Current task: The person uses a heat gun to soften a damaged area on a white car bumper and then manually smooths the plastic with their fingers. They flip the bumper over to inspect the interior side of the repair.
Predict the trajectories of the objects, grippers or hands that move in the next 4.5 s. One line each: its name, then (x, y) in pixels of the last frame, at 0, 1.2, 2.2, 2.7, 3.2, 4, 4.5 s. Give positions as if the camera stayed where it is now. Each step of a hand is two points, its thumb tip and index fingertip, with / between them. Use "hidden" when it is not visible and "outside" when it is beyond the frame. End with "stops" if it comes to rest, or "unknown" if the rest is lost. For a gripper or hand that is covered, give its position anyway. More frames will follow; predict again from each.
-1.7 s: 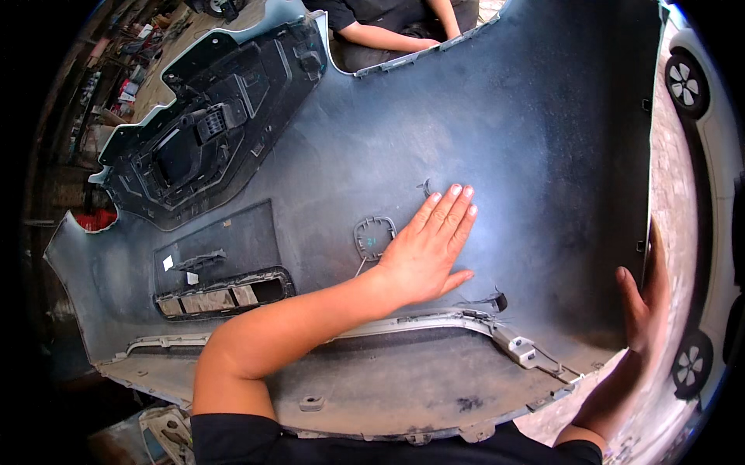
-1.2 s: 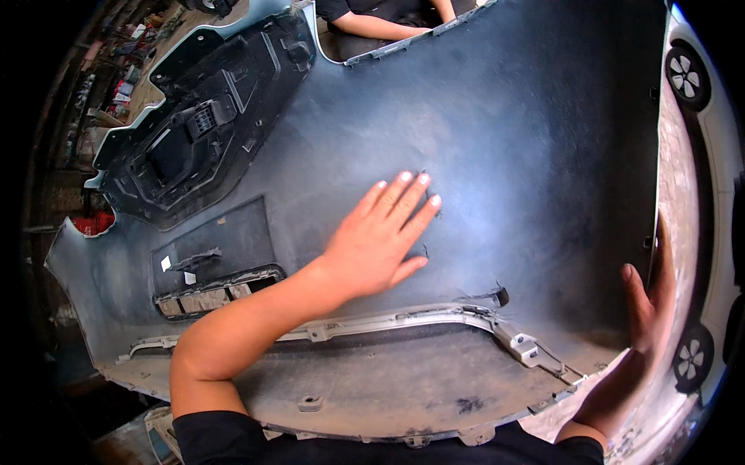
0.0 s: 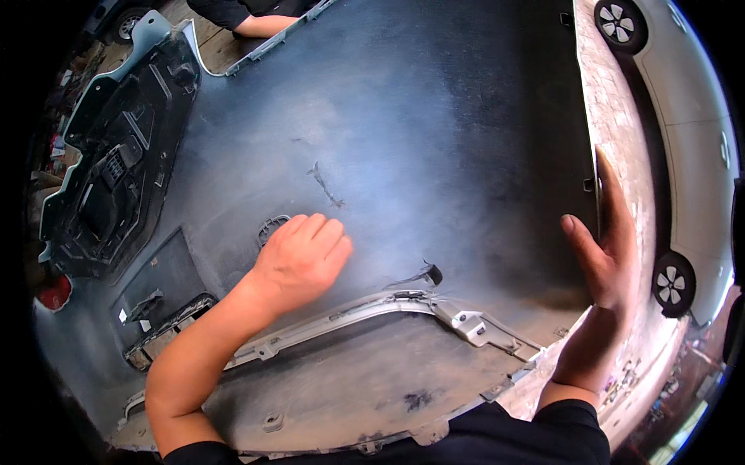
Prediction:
white car bumper with dark gray interior: (279, 215) (269, 234) (295, 229) (296, 225) (299, 225) (290, 226) (286, 227)
left hand: (330, 255)/(334, 247) (371, 316)/(383, 293) (399, 292)/(403, 286) (397, 296)/(409, 282) (409, 289)/(411, 286) (392, 318)/(415, 297) (312, 334)/(332, 287)

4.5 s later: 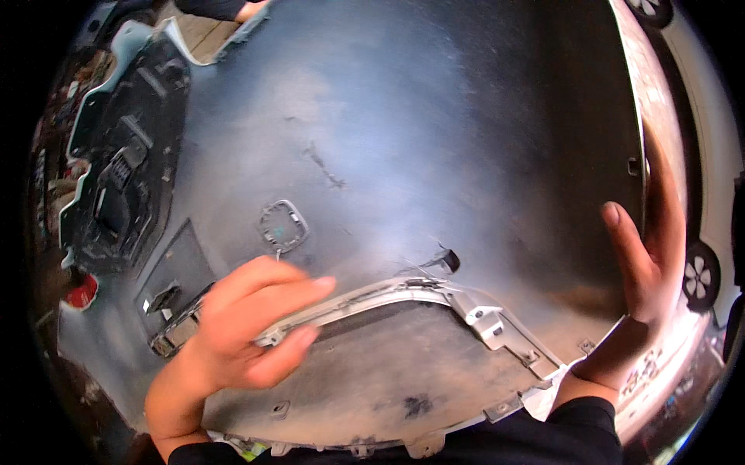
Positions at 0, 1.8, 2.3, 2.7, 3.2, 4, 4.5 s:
white car bumper with dark gray interior: (279, 215) (179, 268) (186, 254) (184, 236) (191, 228) (182, 249) (181, 235)
left hand: (305, 331)/(323, 283) (174, 381)/(168, 363) (166, 370)/(164, 353) (164, 353)/(164, 344) (191, 347)/(189, 333) (183, 362)/(202, 343) (198, 350)/(195, 335)
right hand: (612, 208)/(644, 130) (641, 192)/(639, 117) (636, 153)/(626, 91) (598, 172)/(589, 124) (563, 190)/(574, 145) (566, 232)/(568, 184) (555, 179)/(550, 170)

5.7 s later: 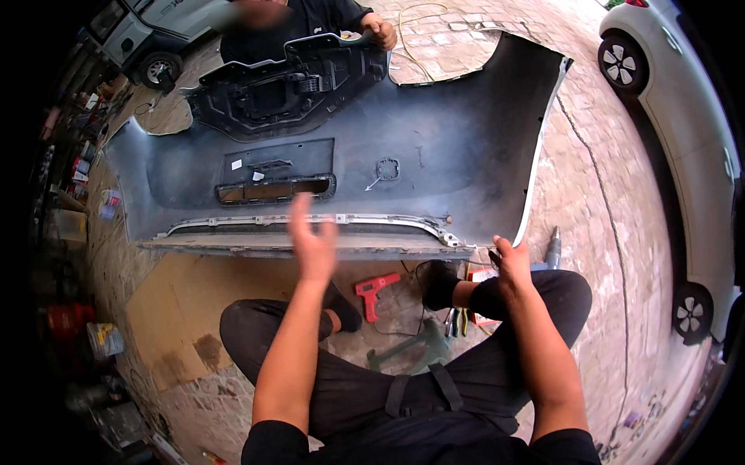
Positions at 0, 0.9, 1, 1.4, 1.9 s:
white car bumper with dark gray interior: (320, 163) (367, 162) (376, 156) (380, 161) (380, 161)
left hand: (326, 224)/(304, 202) (375, 257)/(382, 229) (374, 254)/(382, 225) (365, 340)/(369, 323) (357, 345)/(355, 332)
right hand: (495, 238)/(500, 232) (530, 310)/(538, 303) (509, 325)/(514, 321) (492, 303)/(492, 303) (452, 326)/(452, 327)

